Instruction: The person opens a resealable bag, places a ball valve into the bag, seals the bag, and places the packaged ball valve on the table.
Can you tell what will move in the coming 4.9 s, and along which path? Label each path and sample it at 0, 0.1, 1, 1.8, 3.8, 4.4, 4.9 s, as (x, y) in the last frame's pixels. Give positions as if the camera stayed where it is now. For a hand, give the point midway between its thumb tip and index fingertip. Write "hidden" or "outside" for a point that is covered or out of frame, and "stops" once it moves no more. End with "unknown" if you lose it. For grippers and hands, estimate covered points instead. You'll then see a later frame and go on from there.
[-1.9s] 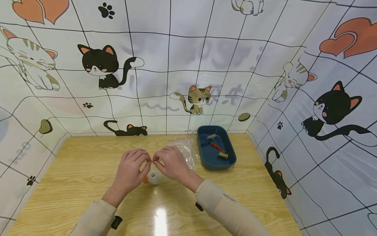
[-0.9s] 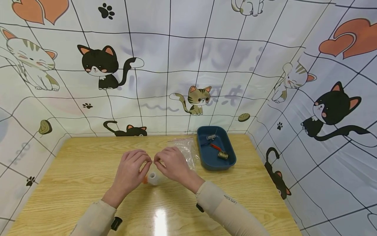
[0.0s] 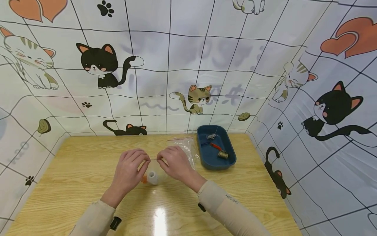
right hand: (160, 160) (160, 160) (161, 159) (163, 159) (168, 160) (170, 160) (172, 160)

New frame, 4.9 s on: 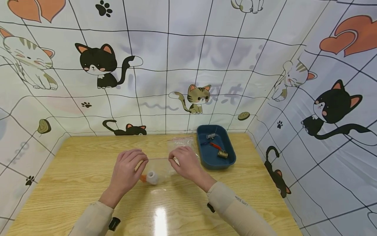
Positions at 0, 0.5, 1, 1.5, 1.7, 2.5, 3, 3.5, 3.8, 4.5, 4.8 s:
right hand: (171, 159) (173, 159) (175, 158) (176, 158) (171, 157) (149, 159) (152, 159) (158, 160) (164, 159) (177, 159) (179, 158)

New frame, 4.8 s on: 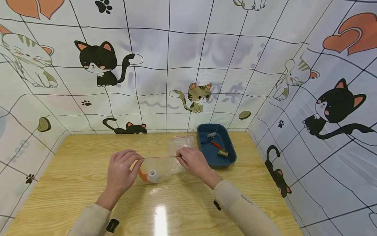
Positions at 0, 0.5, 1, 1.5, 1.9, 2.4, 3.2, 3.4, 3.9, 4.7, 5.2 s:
clear zip bag containing white ball valve with orange handle: (156, 171) (156, 171) (153, 172) (150, 175) (141, 173) (128, 173) stops
empty clear zip bag: (183, 147) (183, 147) (183, 147) (183, 147) (183, 147) (183, 147) (183, 147) (183, 147) (183, 147) (185, 153) (181, 157)
left hand: (145, 160) (146, 161) (143, 159) (135, 157) (123, 153) (119, 156) (119, 159) (122, 160) (134, 160) (155, 160) (160, 161)
right hand: (179, 157) (173, 160) (161, 169) (159, 167) (150, 166) (138, 166) (140, 158) (146, 158) (167, 159) (174, 174) (172, 180)

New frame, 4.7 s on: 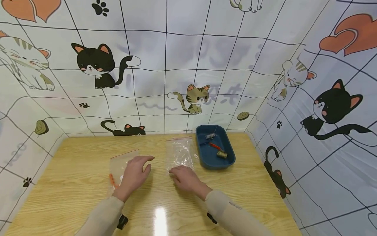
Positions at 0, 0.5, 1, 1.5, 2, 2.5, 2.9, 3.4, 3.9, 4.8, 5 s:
empty clear zip bag: (180, 155) (178, 160) (174, 166) (175, 167) (177, 165) (178, 163) (176, 161) (171, 163) stops
left hand: (154, 162) (158, 163) (159, 158) (161, 158) (160, 162) (159, 164) (160, 157) (162, 148) (167, 147) (164, 143) (164, 143)
right hand: (173, 176) (171, 182) (167, 187) (170, 180) (170, 180) (169, 179) (170, 174) (170, 150) stops

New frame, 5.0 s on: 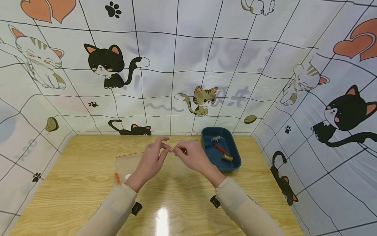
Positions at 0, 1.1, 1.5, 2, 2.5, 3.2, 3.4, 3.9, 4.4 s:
empty clear zip bag: (176, 165) (173, 175) stops
left hand: (171, 144) (174, 154) (175, 156) (177, 158) (177, 161) (176, 160) (176, 161) (177, 154) (176, 157)
right hand: (176, 151) (175, 158) (174, 160) (176, 157) stops

